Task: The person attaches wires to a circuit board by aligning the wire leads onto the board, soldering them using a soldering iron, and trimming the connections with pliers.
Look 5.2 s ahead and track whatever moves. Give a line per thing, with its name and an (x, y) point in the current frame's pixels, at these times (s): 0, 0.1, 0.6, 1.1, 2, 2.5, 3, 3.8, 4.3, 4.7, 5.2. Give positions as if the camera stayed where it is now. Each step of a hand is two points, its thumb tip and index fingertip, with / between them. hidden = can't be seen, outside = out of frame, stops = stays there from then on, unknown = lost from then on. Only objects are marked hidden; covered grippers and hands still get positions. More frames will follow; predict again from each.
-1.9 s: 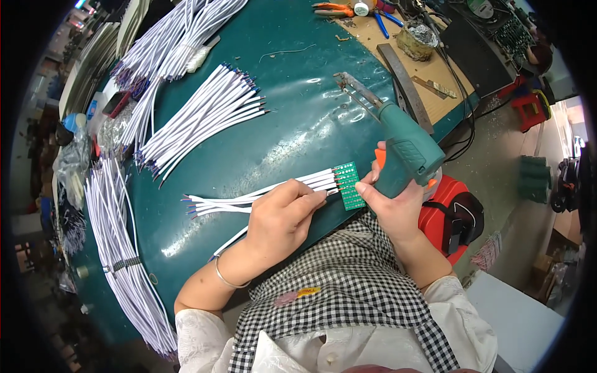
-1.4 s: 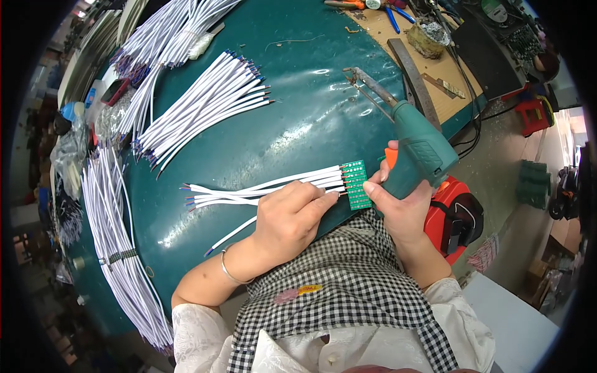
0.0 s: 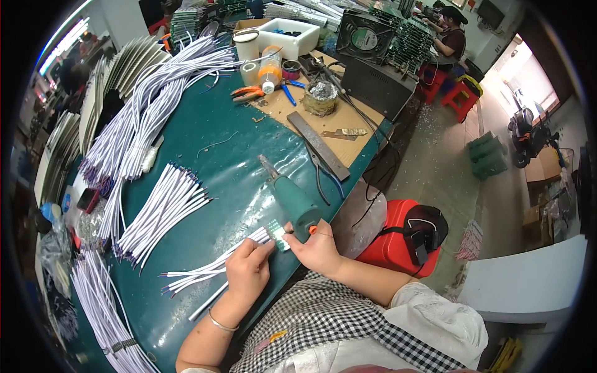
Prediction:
green soldering gun: (293, 200) (289, 205) (300, 229) (322, 221) (348, 232) (372, 254) (373, 255) (333, 216) (301, 192) (317, 190) (317, 188)
white wire: (217, 293) (216, 290) (217, 287) (220, 287) (221, 289) (225, 287) (226, 288) (220, 288) (212, 287) (221, 280) (231, 272)
left hand: (264, 254)/(272, 244) (264, 253)/(272, 243) (265, 258)/(273, 245) (267, 256)/(276, 242) (270, 258)/(276, 243) (274, 257)/(278, 243) (276, 257)/(278, 243) (272, 256)/(275, 244) (267, 257)/(271, 249) (247, 246)/(241, 245) (187, 175)/(180, 174)
right hand: (285, 234)/(290, 218) (288, 230)/(294, 216) (291, 262)/(293, 246) (303, 260)/(305, 223) (333, 269)/(329, 242) (364, 282)/(358, 264) (365, 281)/(360, 263) (320, 252)/(321, 233) (285, 231)/(290, 225) (292, 237)/(300, 201) (292, 235)/(301, 197)

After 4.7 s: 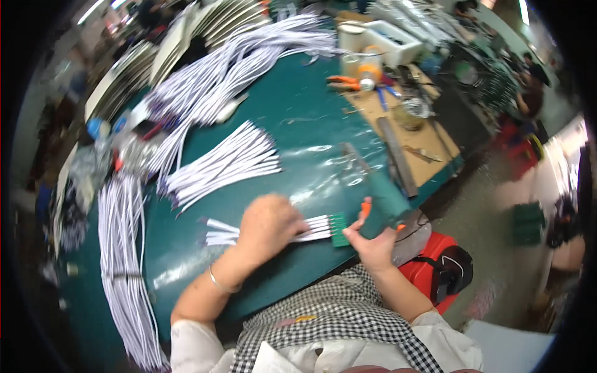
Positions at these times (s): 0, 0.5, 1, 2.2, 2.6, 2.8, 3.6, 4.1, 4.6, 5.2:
green soldering gun: (384, 196) (385, 194) (390, 192) (388, 197) (391, 195) (391, 195) (397, 222) (416, 271) (409, 275) (430, 250)
white wire: (261, 248) (273, 244) hidden hidden hidden hidden hidden hidden hidden hidden
white wire: hidden hidden (245, 256) (249, 258) (253, 263) (254, 257) (259, 257) stops
left hand: (303, 225)/(297, 223) (260, 138)/(254, 135) (315, 235)/(318, 226) (315, 253)/(323, 244) (320, 251)/(324, 241) (319, 250)/(326, 243) (318, 248)/(331, 237) stops
right hand: (345, 231)/(365, 200) (346, 230)/(367, 197) (349, 232)/(371, 198) (347, 237)/(368, 204) (349, 236)/(370, 201) (349, 235)/(370, 202) (361, 251)/(377, 219) (398, 303)/(399, 276) (392, 301)/(396, 282) (404, 281)/(409, 246)

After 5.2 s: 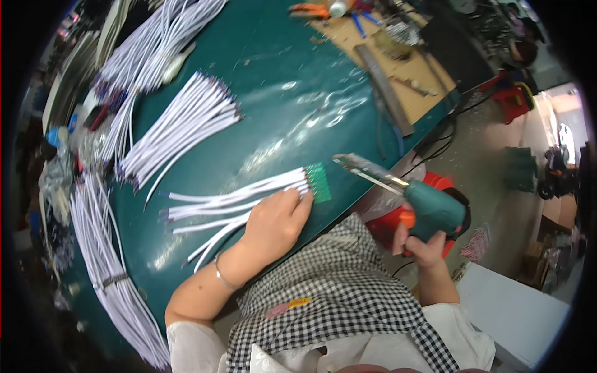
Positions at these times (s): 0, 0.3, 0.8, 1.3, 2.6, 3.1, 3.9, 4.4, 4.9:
green soldering gun: (429, 204) (372, 164) (352, 138) (380, 141) (369, 133) (372, 137) (374, 135) (360, 145) (357, 164)
white wire: (236, 224) (234, 224) (227, 224) (249, 219) hidden hidden hidden hidden hidden
white wire: hidden hidden hidden (231, 128) (218, 230) (219, 234) (226, 235) (233, 230) (233, 230)
left hand: (296, 211)/(310, 195) (293, 213)/(305, 198) (288, 204)/(300, 194) (227, 128)/(224, 127) (295, 210)/(296, 200) (291, 213)/(299, 205) (296, 214)/(303, 203) (300, 210)/(309, 196) (298, 208)/(308, 193)
right hand: (402, 241)/(405, 199) (347, 199)/(355, 188) (317, 180)/(332, 151) (331, 183)/(356, 144) (327, 179)/(345, 138) (328, 184)/(347, 142) (331, 186)/(348, 142) (327, 187)/(341, 152) (328, 207)/(335, 182)

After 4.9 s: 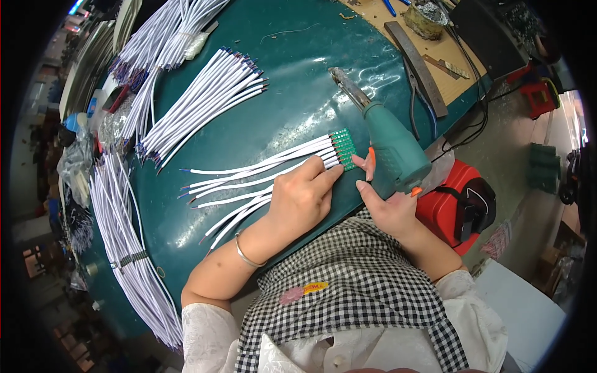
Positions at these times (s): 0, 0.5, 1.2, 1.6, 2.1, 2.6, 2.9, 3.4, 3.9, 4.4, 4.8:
green soldering gun: (392, 140) (389, 147) (390, 150) (390, 149) (399, 149) (402, 143) (400, 143) (446, 205) (440, 209) (461, 196) (449, 180)
left hand: (328, 183)/(340, 168) (327, 182)/(341, 166) (316, 181)/(332, 168) (316, 186)/(333, 169) (324, 180)/(337, 168) (325, 181)/(338, 168) (330, 184)/(341, 166) stops
right hand: (360, 185)/(369, 158) (361, 186)/(369, 168) (361, 191)/(362, 170) (361, 191)/(365, 164) (362, 189)/(374, 149) (364, 185)/(378, 141) (366, 187)/(377, 145) (424, 241)/(426, 207) (418, 235)/(423, 212) (439, 235)/(436, 193) (422, 221)/(423, 173)

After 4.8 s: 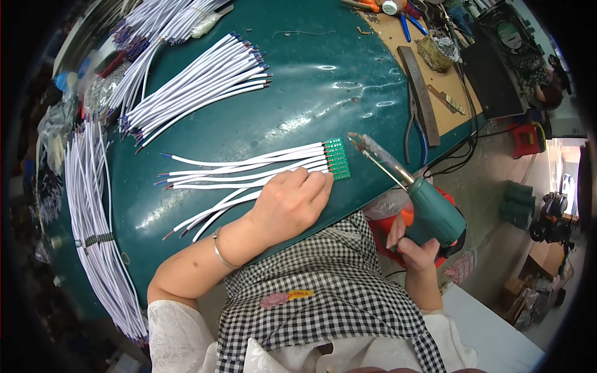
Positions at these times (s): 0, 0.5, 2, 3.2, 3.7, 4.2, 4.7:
green soldering gun: (432, 207) (406, 147) (403, 146) (405, 148) (403, 145) (409, 177) (387, 159)
green circuit board with attached wires: (337, 159) (345, 169) (339, 168) (340, 168) (340, 165) (337, 154) (337, 154)
white wire: (246, 198) (236, 207) hidden hidden hidden hidden hidden
white wire: hidden hidden (233, 209) (241, 209) (244, 206) (246, 202) (240, 199)
left hand: (318, 195)/(332, 174) (315, 202)/(330, 189) (313, 199)/(324, 189) (315, 200)/(327, 189) (317, 198)/(334, 185) (317, 192)/(332, 178) (311, 190)/(327, 176)
right hand: (400, 241)/(407, 196) (356, 177)/(383, 142) (349, 175)/(380, 142) (352, 175)/(381, 143) (348, 178)/(373, 142) (364, 200)/(390, 167) (349, 193)/(368, 158)

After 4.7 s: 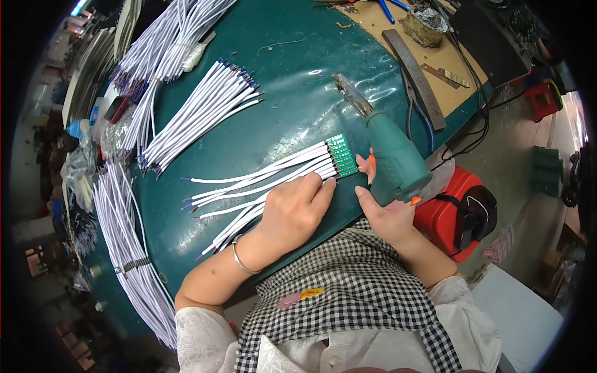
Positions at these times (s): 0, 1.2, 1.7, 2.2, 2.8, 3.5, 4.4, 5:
green soldering gun: (392, 152) (390, 154) (395, 151) (392, 146) (403, 143) (398, 138) (394, 150) (448, 198)
right hand: (360, 192)/(371, 155) (359, 195)/(372, 154) (360, 192)/(371, 151) (357, 192)/(370, 148) (358, 194)/(374, 146) (357, 190)/(375, 141) (363, 199)/(369, 161) (415, 239)/(421, 197)

